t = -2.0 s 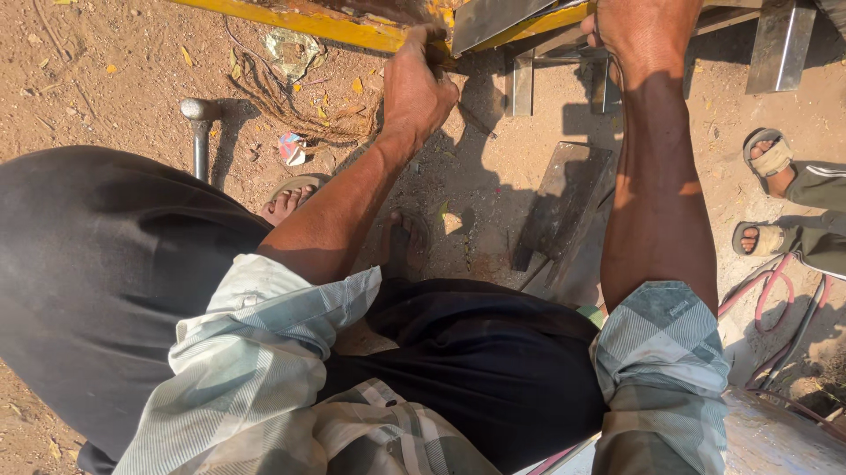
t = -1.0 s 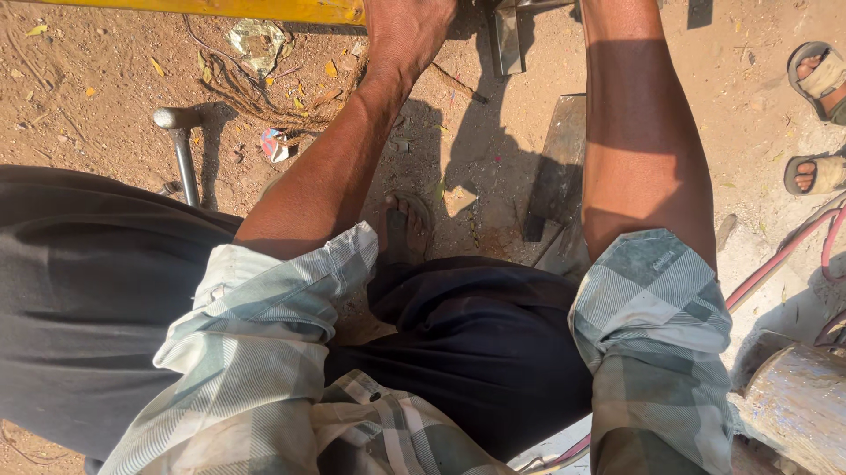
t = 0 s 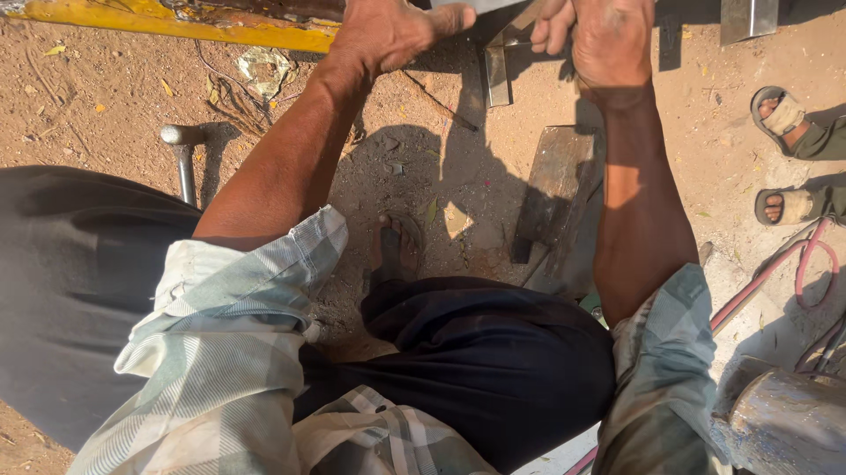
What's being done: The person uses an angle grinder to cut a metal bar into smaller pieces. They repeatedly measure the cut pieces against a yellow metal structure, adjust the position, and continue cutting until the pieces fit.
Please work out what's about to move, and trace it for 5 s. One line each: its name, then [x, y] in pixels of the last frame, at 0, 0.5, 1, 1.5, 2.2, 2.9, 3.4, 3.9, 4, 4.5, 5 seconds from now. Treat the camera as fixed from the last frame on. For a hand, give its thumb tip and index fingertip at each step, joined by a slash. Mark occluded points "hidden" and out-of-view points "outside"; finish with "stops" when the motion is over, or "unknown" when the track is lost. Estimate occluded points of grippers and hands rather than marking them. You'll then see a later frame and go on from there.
long grey sheet-metal strip: [486, 4] [595, 143] [487, 118] [517, 122] [523, 197] [524, 200] [574, 207] [571, 273] [563, 315] [635, 159] outside
left hand: [461, 26]/outside [485, 160]/[483, 87] [421, 163]/[401, 123] [441, 146]/[443, 97] [482, 207]/[477, 142] [477, 210]/[474, 162] [519, 240]/[500, 221] [531, 217]/[525, 191] [512, 259]/[513, 252] [454, 173]/[468, 166] [438, 135]/[426, 121]
right hand: outside/[562, 16] [601, 175]/[559, 179] [524, 290]/[533, 288] [541, 259]/[562, 247] [508, 286]/[521, 286] [541, 300]/[551, 310] [534, 268]/[539, 261] [626, 301]/[614, 278] [634, 324]/[618, 301] [638, 261]/[680, 218] [600, 43]/[617, 64]

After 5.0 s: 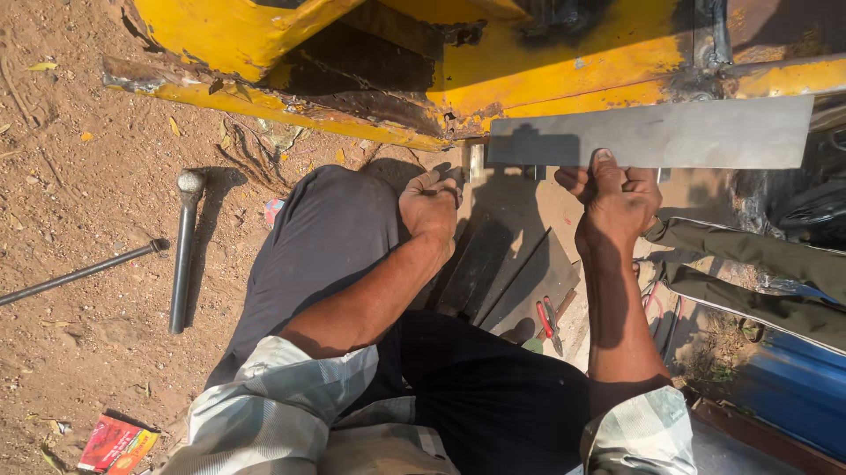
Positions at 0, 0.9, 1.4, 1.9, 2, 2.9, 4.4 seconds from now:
long grey sheet-metal strip: [648, 136] [569, 102] [572, 103] [571, 101] [572, 98] [557, 86] [575, 78]
left hand: [452, 184]/[440, 170] [443, 148]/[436, 158] [443, 151]/[436, 157] [446, 149]/[441, 158] [445, 147]/[440, 156] [446, 143]/[442, 156] [508, 125]/[477, 86]
right hand: [605, 153]/[611, 168] [536, 119]/[547, 133] [536, 116]/[539, 129] [534, 110]/[538, 135] [535, 111]/[537, 136] [532, 95]/[535, 121] [538, 97]/[539, 118]

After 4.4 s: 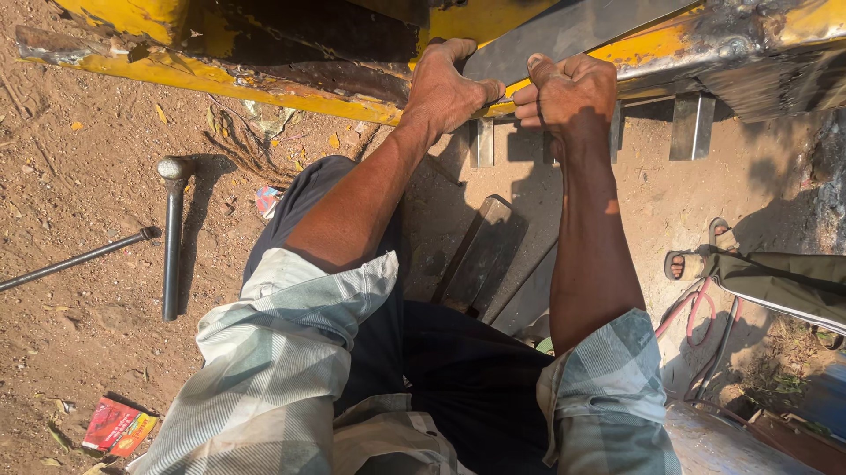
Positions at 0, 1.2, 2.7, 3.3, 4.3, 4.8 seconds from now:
long grey sheet-metal strip: [582, 26] [770, 113] [507, 273] stops
green angle grinder: [543, 348] [543, 348] [496, 364] [489, 358] [496, 324] [496, 320]
left hand: [502, 88]/[469, 42] [675, 114]/[637, 109] [476, 274]/[468, 226] stops
right hand: [535, 51]/[537, 78] [785, 130]/[760, 154] [484, 370]/[479, 366] [508, 374]/[480, 359] [477, 328]/[485, 329] [475, 322]/[487, 326]

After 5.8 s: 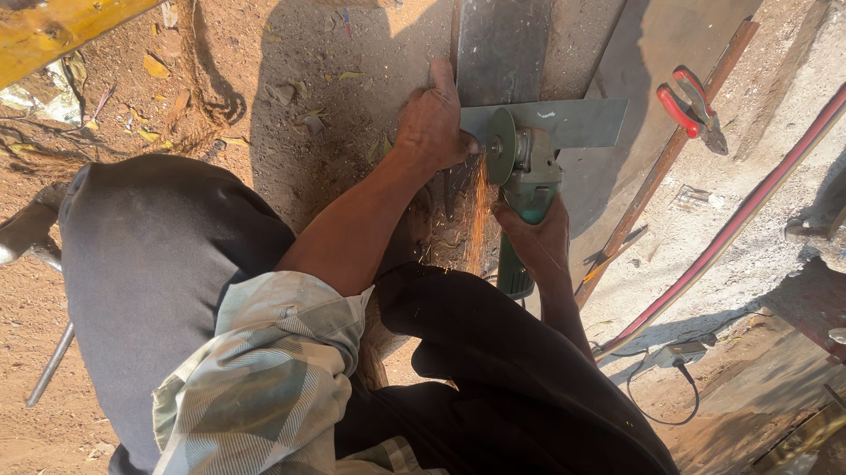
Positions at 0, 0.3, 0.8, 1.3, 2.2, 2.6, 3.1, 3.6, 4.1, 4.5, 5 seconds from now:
long grey sheet-metal strip: [549, 121] [554, 124] [565, 125] [570, 124] [539, 129] [531, 109] [496, 90] [479, 116] [521, 180] [522, 200] [523, 253]
green angle grinder: [526, 191] [527, 186] [528, 175] [529, 164] [552, 221] [622, 246] [609, 248] [634, 308] stops
left hand: [474, 148]/[444, 80] [472, 148]/[442, 82] [472, 147]/[445, 87] [471, 144]/[445, 85] [475, 146]/[442, 82] [434, 124]/[425, 116] [395, 133]/[391, 130] [383, 150]/[380, 142] [397, 182]/[396, 173] [404, 176]/[390, 163] [469, 215]/[467, 191]
right hand: [497, 207]/[521, 189] [497, 202]/[522, 185] [498, 192]/[522, 172] [502, 183]/[524, 162] [549, 207]/[541, 191] [616, 244]/[584, 220] [584, 229]/[578, 220] [598, 198]/[605, 194] [580, 125]/[562, 93] [578, 135]/[546, 114] [512, 174]/[483, 168]

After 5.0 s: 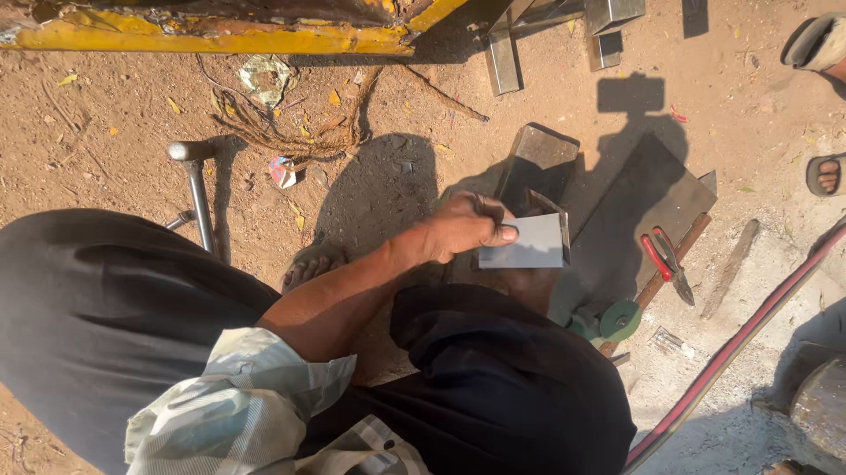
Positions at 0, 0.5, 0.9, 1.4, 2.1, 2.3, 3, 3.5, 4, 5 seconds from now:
long grey sheet-metal strip: [560, 231] [445, 190] stops
small rectangular sheet-metal piece: [521, 243] [429, 123] [451, 117] [406, 58] outside outside outside [345, 3] [417, 19] outside
phone in dark leather flip case: hidden hidden hidden hidden outside [428, 395] hidden hidden hidden hidden
left hand: [521, 238]/[521, 230] [408, 138]/[409, 123] [415, 124]/[411, 96] [378, 94]/[384, 80] [298, 24]/[288, 30] [285, 5]/[281, 3] [360, 42]/[346, 1] [319, 51]/outside [383, 61]/[349, 7] [398, 51]/outside
right hand: [554, 227]/[533, 226] [475, 202]/[489, 200] [454, 144]/[449, 150] [621, 364]/[603, 311] outside [487, 440]/[441, 334] outside outside [416, 33]/[423, 46] [413, 4]/[420, 32]

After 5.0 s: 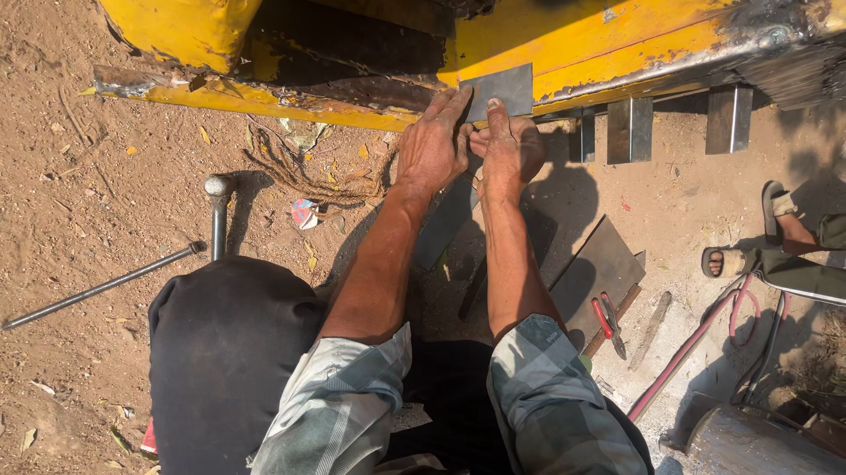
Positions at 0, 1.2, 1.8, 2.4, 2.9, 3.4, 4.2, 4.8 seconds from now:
small rectangular sheet-metal piece: [496, 92] [490, 95] [492, 98] [488, 98] [485, 94] [491, 91] [517, 84] [490, 281]
left hand: [463, 131]/[466, 87] [464, 141]/[450, 138] [445, 141]/[438, 131] [456, 139]/[457, 119] [454, 140]/[439, 119] [465, 88]/[468, 60] [503, 134]/[539, 58] [488, 290]/[485, 272]
right hand: [496, 105]/[492, 126] [492, 103]/[509, 123] [490, 102]/[503, 114] [489, 103]/[493, 112] [485, 98]/[488, 108] [485, 100]/[494, 111] [532, 153]/[512, 151] [504, 321]/[507, 309]

